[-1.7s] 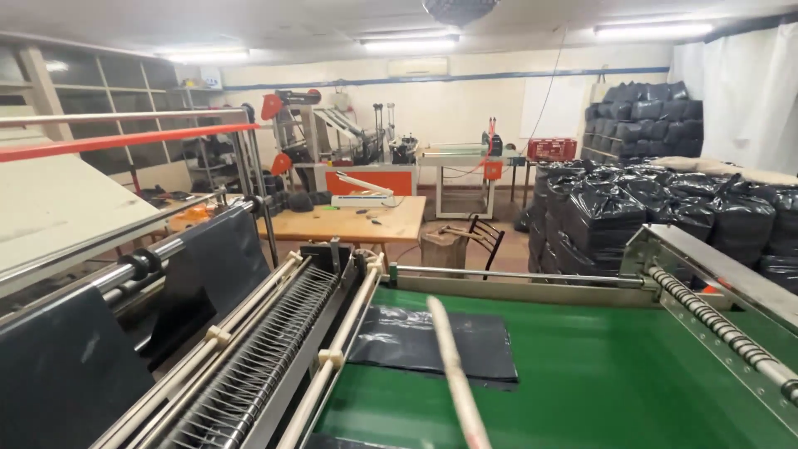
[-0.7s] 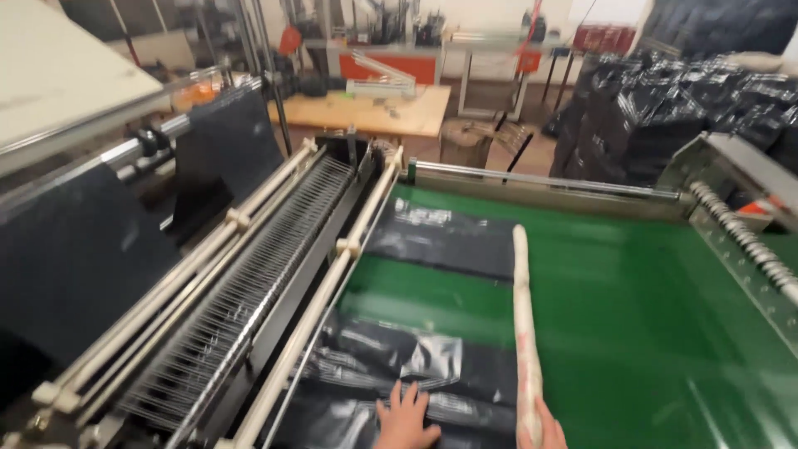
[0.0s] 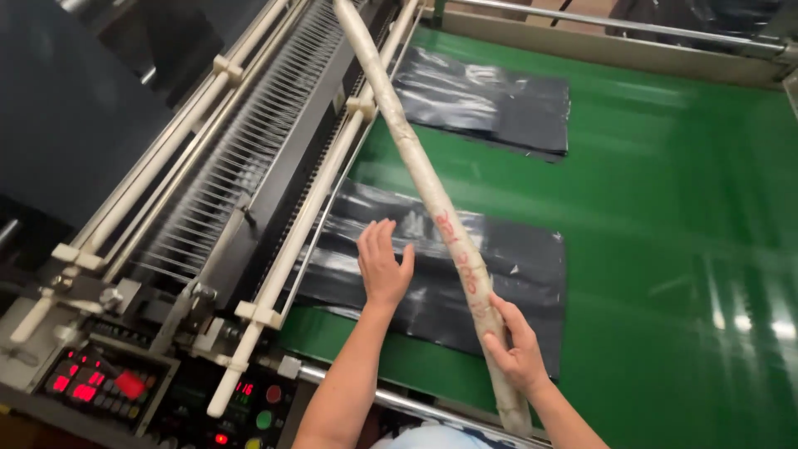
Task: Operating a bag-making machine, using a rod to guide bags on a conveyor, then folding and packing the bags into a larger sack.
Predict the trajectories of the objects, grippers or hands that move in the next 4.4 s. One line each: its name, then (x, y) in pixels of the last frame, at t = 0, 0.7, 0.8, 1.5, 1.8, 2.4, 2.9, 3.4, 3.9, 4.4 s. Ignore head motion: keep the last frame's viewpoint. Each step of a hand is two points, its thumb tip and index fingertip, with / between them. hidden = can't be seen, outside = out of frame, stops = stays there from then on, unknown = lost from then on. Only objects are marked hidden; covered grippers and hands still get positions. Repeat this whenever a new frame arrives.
long white wrapped rod: (436, 206) (512, 214) (476, 199) (526, 235) (532, 239) (452, 226) (580, 234) (508, 211) (537, 213) (571, 231)
left hand: (407, 246)/(393, 223) (440, 272)/(431, 248) (425, 257)/(413, 234) (437, 284)/(427, 260) (441, 289)/(432, 263) (419, 258)/(407, 237) (455, 311)/(452, 281) (437, 257)/(434, 235) (497, 303)/(491, 267) (527, 331)/(522, 290)
right hand: (488, 335)/(492, 297) (518, 315)/(529, 280) (505, 325)/(513, 289) (523, 312)/(537, 281) (524, 311)/(536, 280) (493, 332)/(495, 296) (555, 307)/(576, 281) (532, 324)/(548, 273) (540, 296)/(549, 267) (577, 301)/(590, 264)

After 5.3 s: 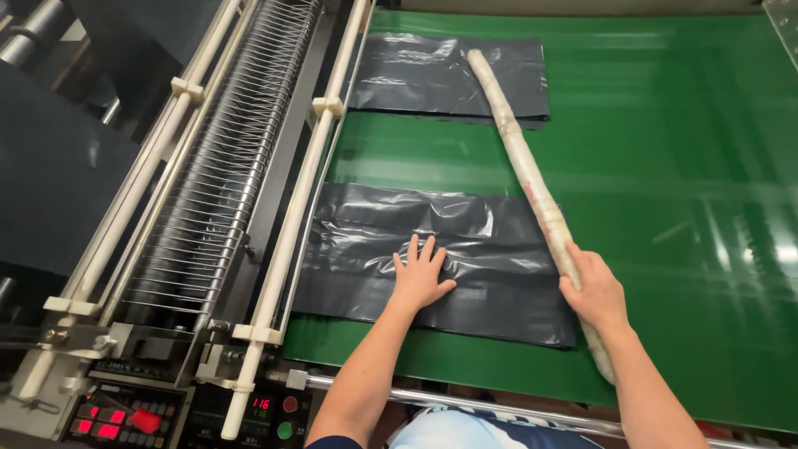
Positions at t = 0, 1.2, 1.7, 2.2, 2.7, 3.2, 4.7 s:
long white wrapped rod: (541, 202) (544, 200) (443, 200) (542, 205) (475, 182) (509, 199) (546, 204)
left hand: (454, 284)/(443, 253) (447, 272)/(432, 242) (401, 235)/(381, 210) (435, 270)/(424, 242) (417, 241)/(403, 217) (423, 252)/(410, 227) (439, 272)/(425, 244)
right hand: (564, 277)/(567, 242) (563, 279)/(570, 245) (516, 309)/(516, 273) (562, 281)/(569, 248) (535, 298)/(539, 263) (547, 288)/(548, 253) (560, 280)/(569, 249)

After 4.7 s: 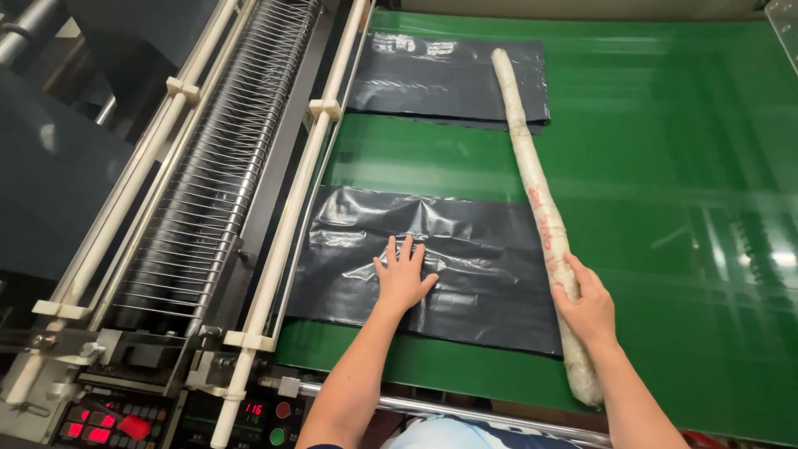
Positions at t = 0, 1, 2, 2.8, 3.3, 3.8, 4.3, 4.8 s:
long white wrapped rod: (542, 210) (540, 213) (491, 206) (570, 211) (527, 213) (507, 190) (465, 209) (536, 211)
left hand: (434, 277)/(421, 249) (427, 272)/(415, 246) (417, 259)/(402, 231) (490, 280)/(485, 248) (446, 278)/(434, 247) (427, 254)/(412, 226) (418, 253)/(401, 228) (437, 274)/(423, 244)
right hand: (557, 287)/(566, 255) (555, 287)/(565, 256) (530, 300)/(537, 263) (590, 316)/(609, 274) (545, 282)/(551, 251) (537, 297)/(548, 259) (518, 309)/(521, 271) (544, 288)/(555, 256)

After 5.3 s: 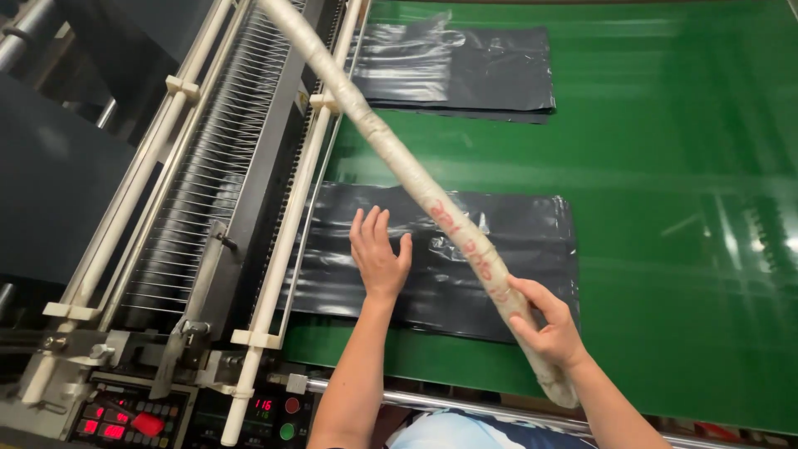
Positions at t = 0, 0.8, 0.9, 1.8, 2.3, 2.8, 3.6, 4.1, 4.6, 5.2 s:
long white wrapped rod: (436, 206) (514, 191) (486, 186) (673, 179) (570, 194) (505, 194) (474, 199) (563, 204) (502, 182) (561, 206)
left hand: (406, 236)/(388, 212) (435, 259)/(421, 228) (423, 247)/(408, 218) (509, 311)/(504, 272) (499, 274)/(497, 242) (440, 265)/(428, 236) (406, 237)/(388, 217) (447, 274)/(429, 241) (409, 240)/(391, 214) (454, 275)/(436, 241)
right hand: (507, 318)/(511, 279) (543, 289)/(552, 254) (532, 299)/(541, 262) (655, 280)/(684, 246) (588, 303)/(607, 259) (522, 269)/(530, 239) (534, 319)/(541, 275) (568, 275)/(578, 247) (534, 299)/(546, 258) (585, 285)/(599, 246)

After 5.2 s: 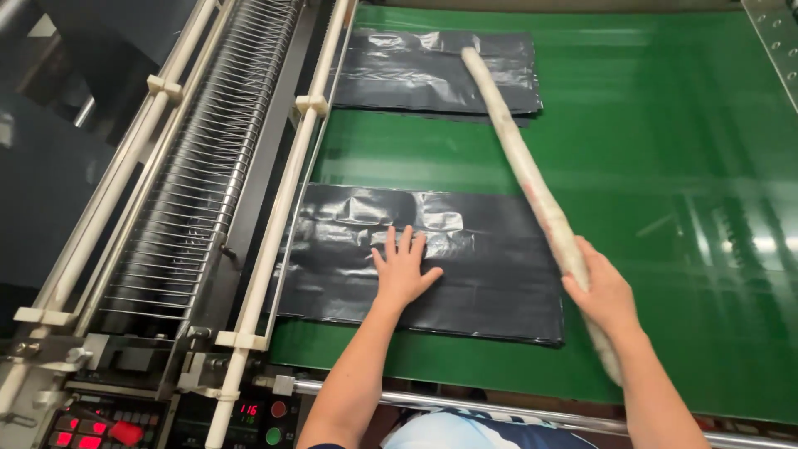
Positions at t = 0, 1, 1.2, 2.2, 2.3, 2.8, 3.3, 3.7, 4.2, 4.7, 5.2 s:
long white wrapped rod: (542, 202) (618, 205) (640, 219) (537, 196) (548, 204) (481, 180) (464, 187) (535, 199) (642, 229) (633, 199) (659, 215)
left hand: (439, 271)/(422, 237) (442, 262)/(420, 228) (467, 282)/(445, 243) (437, 260)/(418, 228) (447, 272)/(428, 239) (411, 238)/(393, 212) (464, 251)/(448, 222) (572, 270)/(559, 239) (729, 305)/(703, 271) (693, 261)/(675, 243) (591, 272)/(576, 252)
right hand: (566, 278)/(579, 240) (686, 286)/(695, 257) (690, 292)/(699, 263) (551, 272)/(568, 245) (557, 275)/(574, 252) (516, 285)/(529, 246) (505, 302)/(517, 260) outside outside outside (651, 333)/(637, 318)

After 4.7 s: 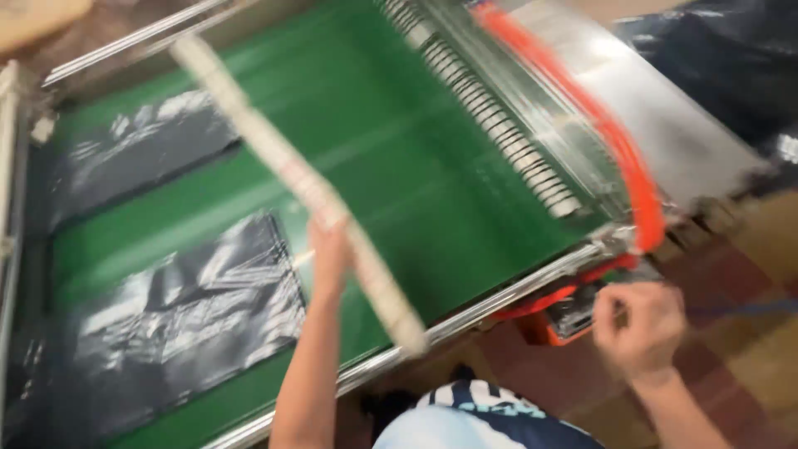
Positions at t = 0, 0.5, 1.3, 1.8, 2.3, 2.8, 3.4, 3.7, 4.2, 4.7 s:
long white wrapped rod: (312, 190) (207, 193) stops
stack of black plastic bags: (175, 331) (175, 331) (181, 332) (207, 319) (228, 306) (214, 317) (227, 309) (249, 295) (262, 293) (266, 293)
left hand: (343, 224)/(336, 214) (275, 277)/(264, 266) (179, 327)/(162, 316) (217, 297)/(200, 284) (281, 304)/(271, 278) (225, 322)/(216, 309) (196, 355)/(204, 348) (184, 340)/(203, 338) (160, 352)/(216, 352) (215, 368)/(226, 368)
right hand: (611, 292)/(610, 296) (318, 307)/(316, 297) (228, 294)/(263, 283) (269, 260)/(275, 251) (207, 267)/(205, 252) (141, 324)/(128, 307) (252, 220)/(255, 220) (295, 228)/(304, 223) (324, 283)/(330, 281) (322, 278)/(323, 276)

